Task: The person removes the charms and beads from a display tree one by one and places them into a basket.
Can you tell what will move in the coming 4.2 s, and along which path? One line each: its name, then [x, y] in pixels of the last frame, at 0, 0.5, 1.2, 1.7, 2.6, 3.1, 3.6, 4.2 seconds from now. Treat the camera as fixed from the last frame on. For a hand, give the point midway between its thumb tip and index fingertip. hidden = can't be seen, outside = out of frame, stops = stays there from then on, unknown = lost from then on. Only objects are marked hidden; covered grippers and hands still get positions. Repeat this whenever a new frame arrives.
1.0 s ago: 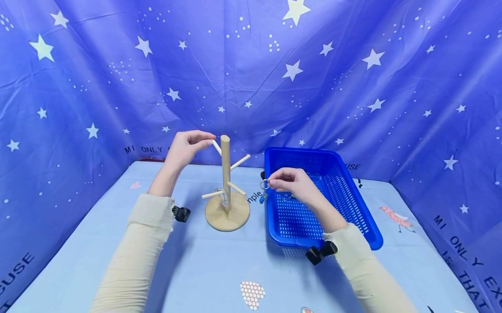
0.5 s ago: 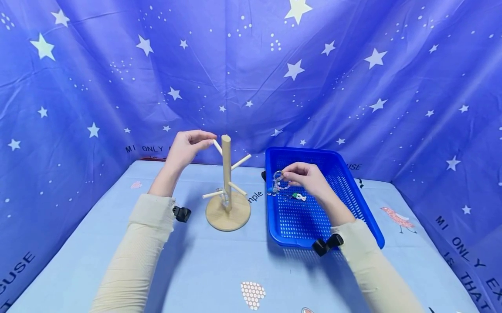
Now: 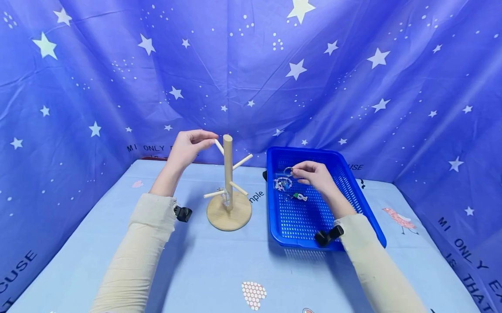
key ring with blue charm: [285, 178] [295, 177] [308, 183] stops
left hand: [218, 138] [218, 138] [228, 158] [230, 162] [228, 161] [227, 158] [215, 142] [211, 140]
right hand: [297, 170] [305, 171] [321, 177] [321, 170] [276, 182] [247, 199] [237, 204] [237, 202]

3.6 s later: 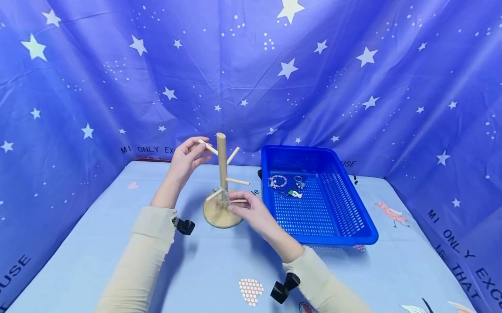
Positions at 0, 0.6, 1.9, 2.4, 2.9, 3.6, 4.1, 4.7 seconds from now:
clear bead bracelet: [222, 197] [222, 197] [219, 198] [215, 204] [207, 208] [210, 213] [243, 193] [272, 168]
right hand: [232, 202] [232, 201] [224, 205] [221, 208] [214, 211] [217, 215] [251, 191] [282, 163]

